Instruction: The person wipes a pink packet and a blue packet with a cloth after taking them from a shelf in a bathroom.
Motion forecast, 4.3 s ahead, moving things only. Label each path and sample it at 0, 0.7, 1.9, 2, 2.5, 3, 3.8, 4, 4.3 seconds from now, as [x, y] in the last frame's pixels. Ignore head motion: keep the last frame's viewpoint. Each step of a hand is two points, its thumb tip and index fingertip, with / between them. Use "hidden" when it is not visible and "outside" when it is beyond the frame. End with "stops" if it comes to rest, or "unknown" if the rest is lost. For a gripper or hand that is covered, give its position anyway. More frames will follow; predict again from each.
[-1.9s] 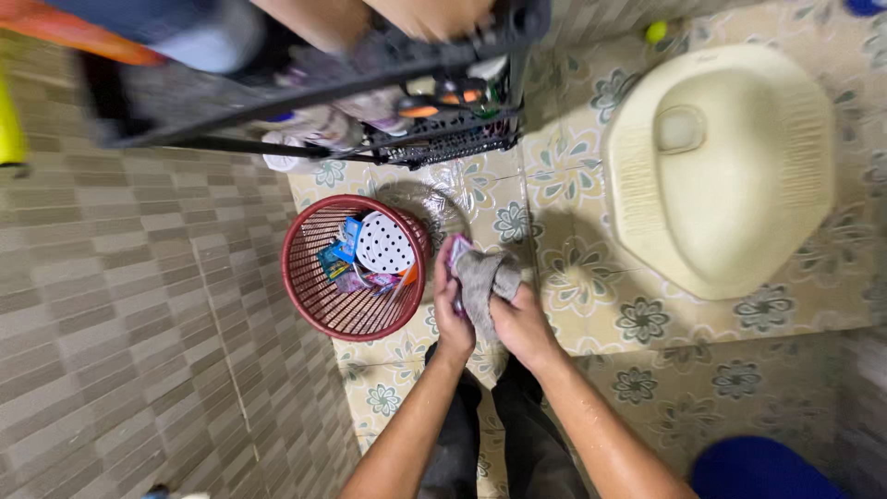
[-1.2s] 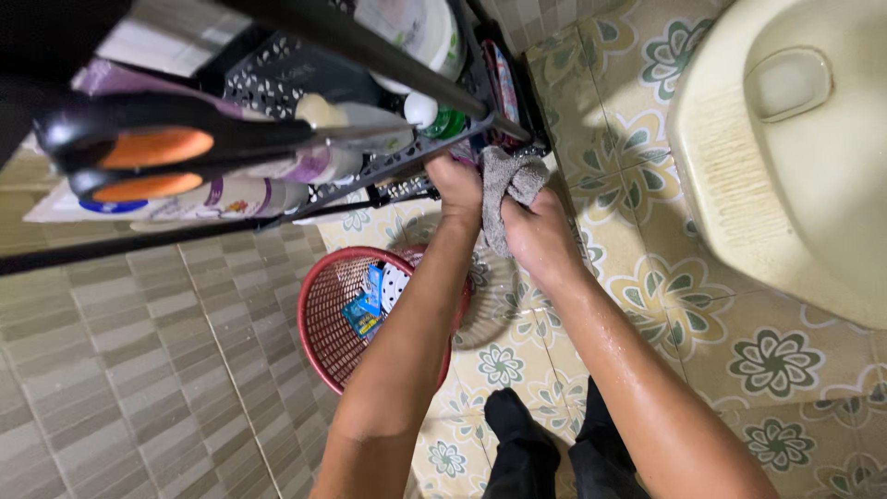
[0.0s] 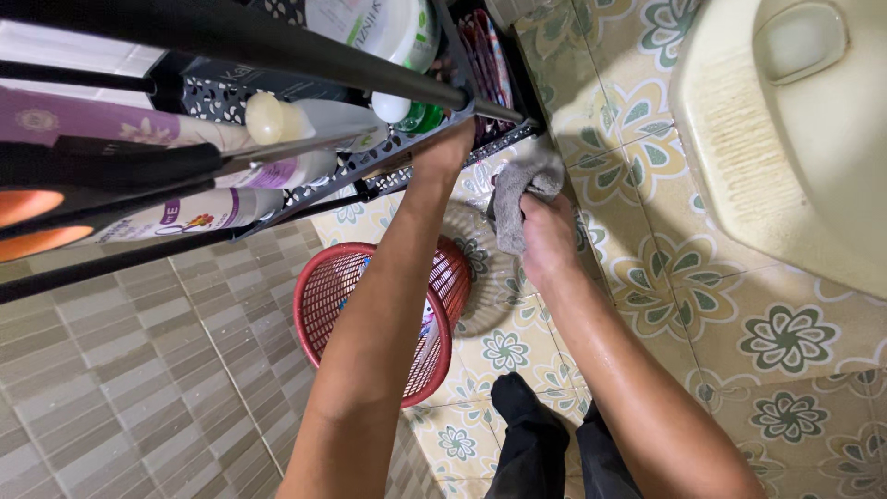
gray cloth: [523, 191] [526, 223] [530, 242] [532, 245] [522, 274] [425, 425] hidden hidden hidden
left hand: [471, 103]/[455, 88] [444, 139]/[418, 117] [453, 126]/[446, 122] [461, 122]/[457, 119] [418, 154]/[416, 137] [413, 490]/[410, 430] unknown
right hand: [516, 190]/[512, 175] [525, 224]/[525, 211] [526, 247]/[522, 233] [527, 250]/[520, 233] [514, 283]/[509, 267] [421, 453]/[427, 429] unknown

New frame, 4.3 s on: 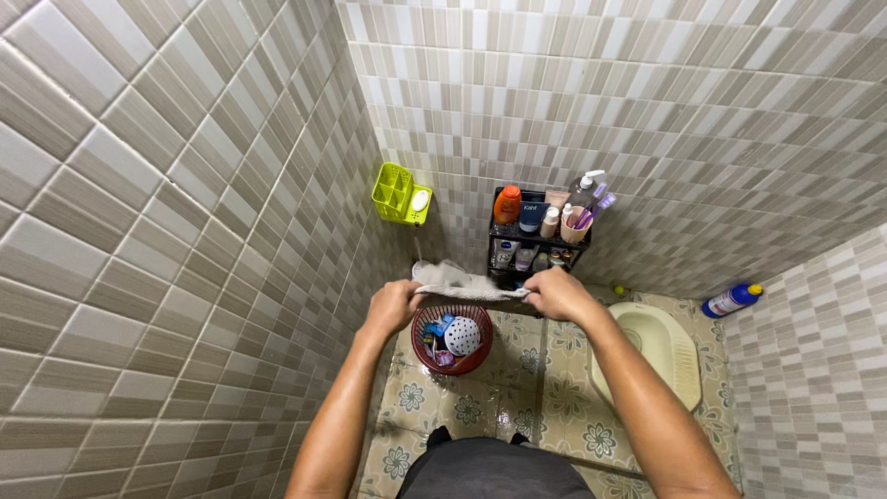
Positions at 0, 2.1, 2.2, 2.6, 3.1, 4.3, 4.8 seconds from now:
gray cloth: [462, 284] [428, 260] hidden hidden hidden [393, 289] [393, 289]
pink packet: [443, 358] [443, 358] [443, 358] [443, 358] [433, 352] [380, 408] [380, 405]
left hand: [424, 295]/[423, 291] [413, 252]/[410, 251] [407, 265]/[403, 260] [413, 347]/[409, 338] [414, 395]/[410, 388] [354, 436]/[365, 397] [353, 439]/[364, 400]
right hand: [526, 301]/[525, 296] [428, 236]/[430, 238] unknown

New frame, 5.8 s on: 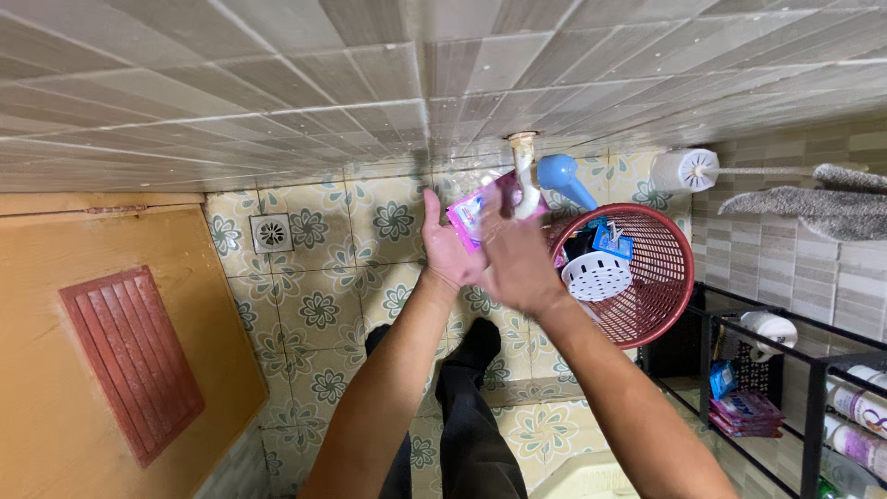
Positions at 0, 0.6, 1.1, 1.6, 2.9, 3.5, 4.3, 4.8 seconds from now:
pink packet: [492, 212] [499, 215] [477, 224] [477, 221] [481, 222] [498, 215] [491, 218] [484, 220]
left hand: [422, 192]/[494, 190] [423, 197]/[495, 193] [401, 207]/[476, 201] [406, 204]/[481, 198] [413, 193]/[488, 185] [419, 197]/[485, 184] [424, 199]/[492, 185] [431, 197]/[487, 188]
right hand: [470, 268]/[490, 214] [467, 272]/[485, 217] [469, 270]/[490, 209] [487, 250]/[505, 204] [479, 237]/[501, 200] [455, 274]/[475, 213] stops

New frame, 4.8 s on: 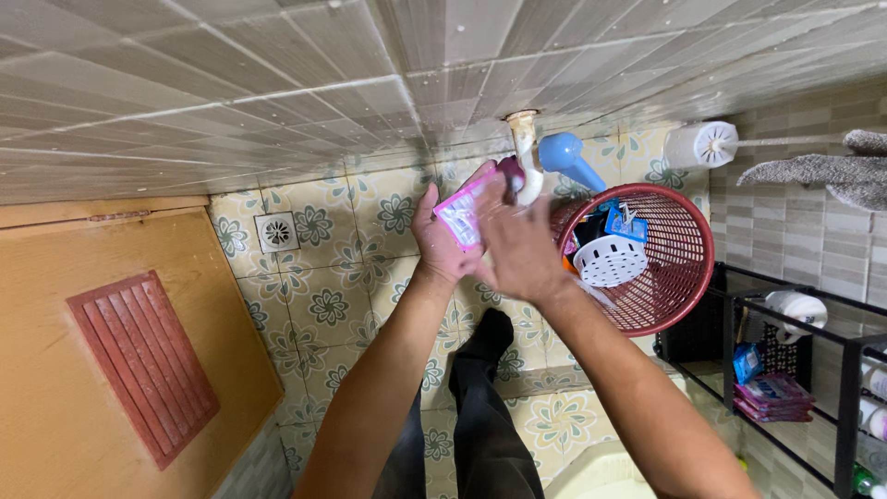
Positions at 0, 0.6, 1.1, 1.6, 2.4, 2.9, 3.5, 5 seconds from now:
pink packet: [474, 208] [482, 197] [472, 214] [477, 206] [480, 213] [485, 207] [496, 184] [490, 177]
left hand: [429, 186]/[488, 174] [425, 183]/[490, 168] [430, 185]/[495, 166] [448, 183]/[491, 167] [459, 199]/[480, 181] [465, 193]/[476, 185] [493, 181]/[497, 182] [445, 184]/[492, 182]
right hand: [463, 264]/[482, 198] [460, 267]/[475, 201] [464, 259]/[487, 191] [484, 237]/[491, 191] [511, 189]/[507, 189] [501, 203]/[498, 194] [509, 191]/[507, 191] [482, 231]/[477, 207]

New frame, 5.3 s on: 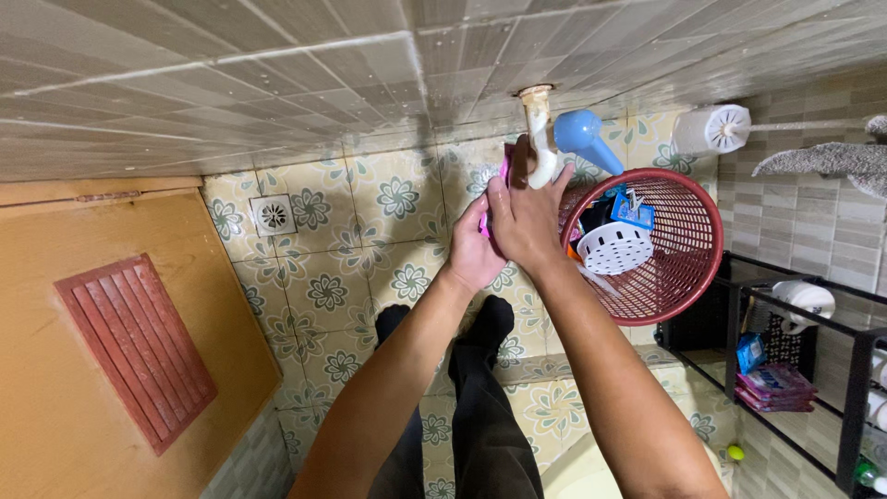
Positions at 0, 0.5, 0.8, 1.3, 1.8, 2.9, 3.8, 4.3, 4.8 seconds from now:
pink packet: [498, 187] [485, 169] [487, 177] [492, 190] [496, 178] [504, 177] [492, 180] [487, 195] [476, 283]
left hand: [480, 188]/[511, 175] [463, 191]/[493, 175] [472, 184]/[505, 175] [460, 179]/[500, 170] [451, 172]/[499, 168] [460, 180]/[489, 154] [463, 180]/[491, 163] [456, 183]/[501, 158] [412, 260]/[470, 245]
right hand: [480, 189]/[496, 175] [465, 204]/[488, 160] [479, 190]/[508, 145] [478, 215]/[514, 166] [463, 260]/[487, 183] [450, 243]/[468, 187] [466, 243]/[499, 184] [523, 234]/[536, 197] [582, 147]/[599, 179]

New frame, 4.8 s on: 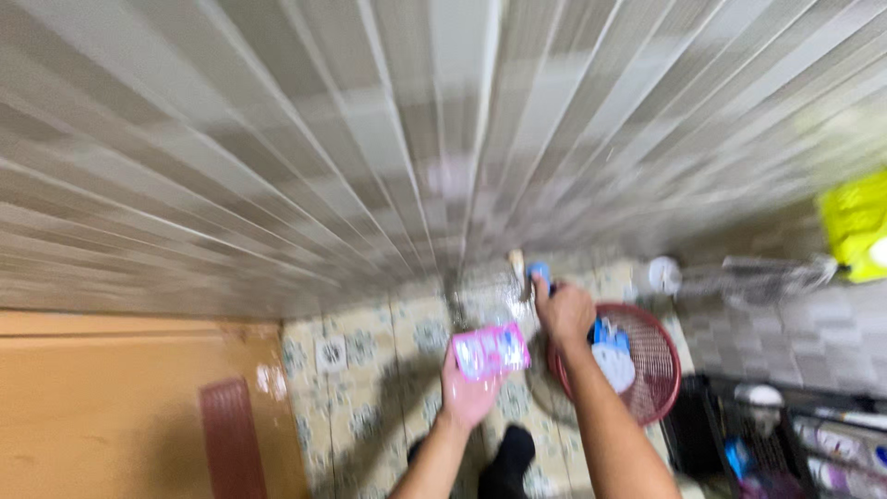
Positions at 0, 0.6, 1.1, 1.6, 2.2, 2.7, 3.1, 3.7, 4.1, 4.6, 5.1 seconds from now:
gray cloth: [769, 277] [769, 277] [769, 277] [769, 277] [769, 277] [769, 277] [727, 285] [729, 334] [761, 402] [754, 498] outside
pink packet: [491, 351] [433, 450] [434, 478] [437, 426] outside [701, 426] [786, 316] [759, 287] [767, 334] outside hidden
left hand: [454, 339]/[486, 329] [393, 448]/[443, 419] outside/[404, 457] [371, 442]/[401, 397] [335, 426]/[542, 475] [671, 313]/[773, 384] [762, 226]/[822, 282] [752, 202]/[809, 261] [778, 245]/[837, 318] outside unknown
right hand: [537, 278]/[552, 295] [472, 459]/[467, 441] outside/[511, 487] [542, 493]/[529, 464] outside [787, 359]/[777, 352] [795, 279]/[828, 288] [856, 329]/[841, 321] outside outside outside

